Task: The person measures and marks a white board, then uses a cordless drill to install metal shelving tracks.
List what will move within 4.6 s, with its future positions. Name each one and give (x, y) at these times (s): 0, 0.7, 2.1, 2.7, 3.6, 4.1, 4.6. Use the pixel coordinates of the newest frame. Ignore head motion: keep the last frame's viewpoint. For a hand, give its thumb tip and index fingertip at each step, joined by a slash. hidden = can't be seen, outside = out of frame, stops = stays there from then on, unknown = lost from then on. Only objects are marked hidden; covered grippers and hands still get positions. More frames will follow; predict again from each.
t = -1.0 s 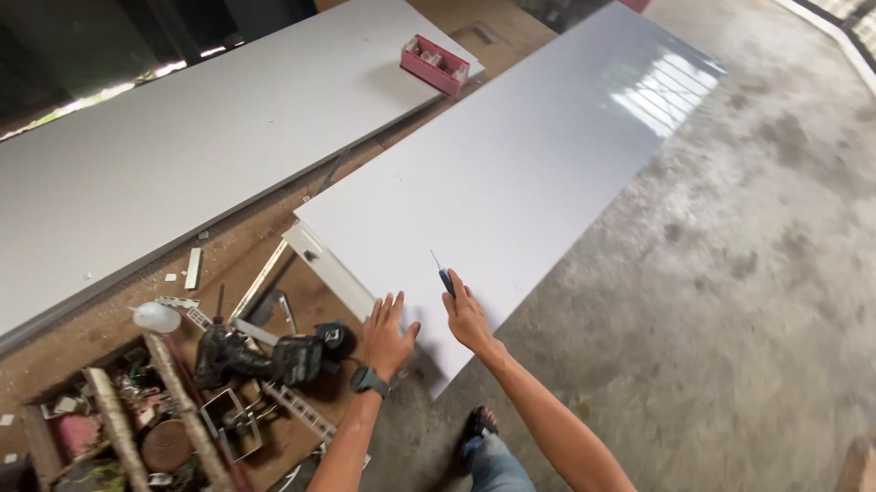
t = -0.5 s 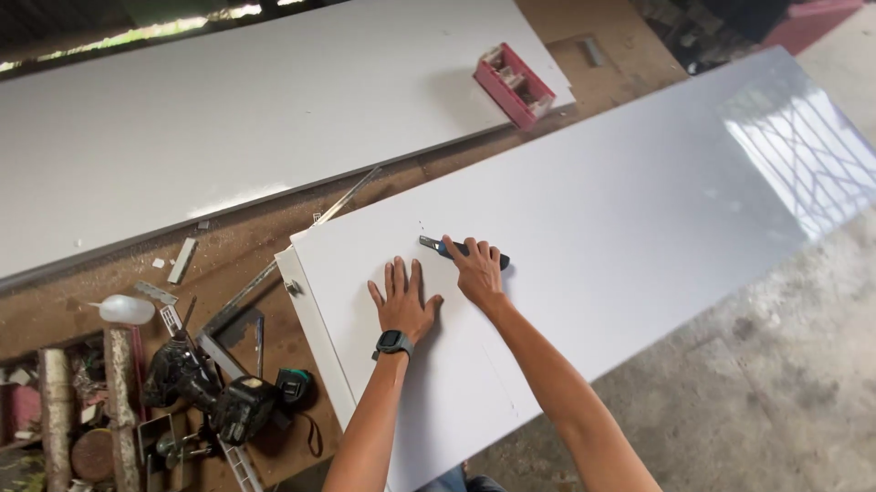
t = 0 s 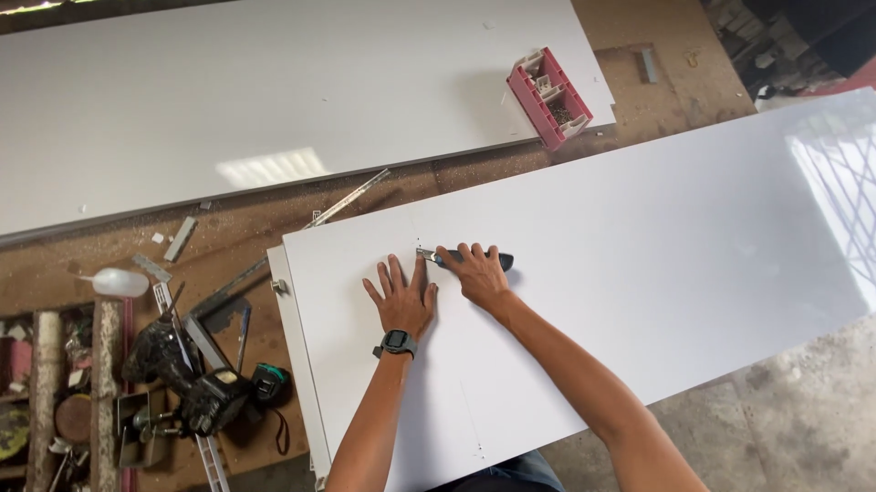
blue and black utility knife: (465, 258) (462, 257) (460, 244) (488, 265) (518, 413) (515, 410) (511, 420)
left hand: (434, 287)/(419, 257) (432, 279)/(417, 250) (429, 273)/(413, 242) (426, 301)/(418, 271) (474, 427)/(438, 379) (469, 415)/(438, 374) (464, 411)/(436, 375)
right hand: (469, 273)/(440, 246) (459, 272)/(440, 241) (461, 257)/(435, 231) (482, 279)/(472, 245) (526, 423)/(487, 406) (521, 424)/(485, 401) (510, 441)/(486, 404)

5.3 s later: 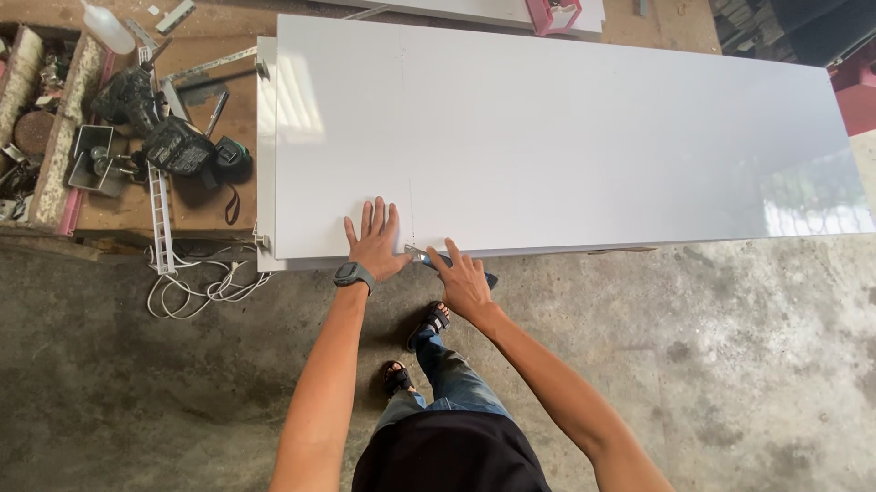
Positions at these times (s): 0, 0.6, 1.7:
blue and black utility knife: (452, 268) (451, 273) (558, 353)
left hand: (410, 259)/(391, 206) (411, 253)/(393, 206) (374, 276)/(365, 240)
right hand: (450, 280)/(431, 248) (447, 291)/(432, 249) (580, 345)/(569, 334)

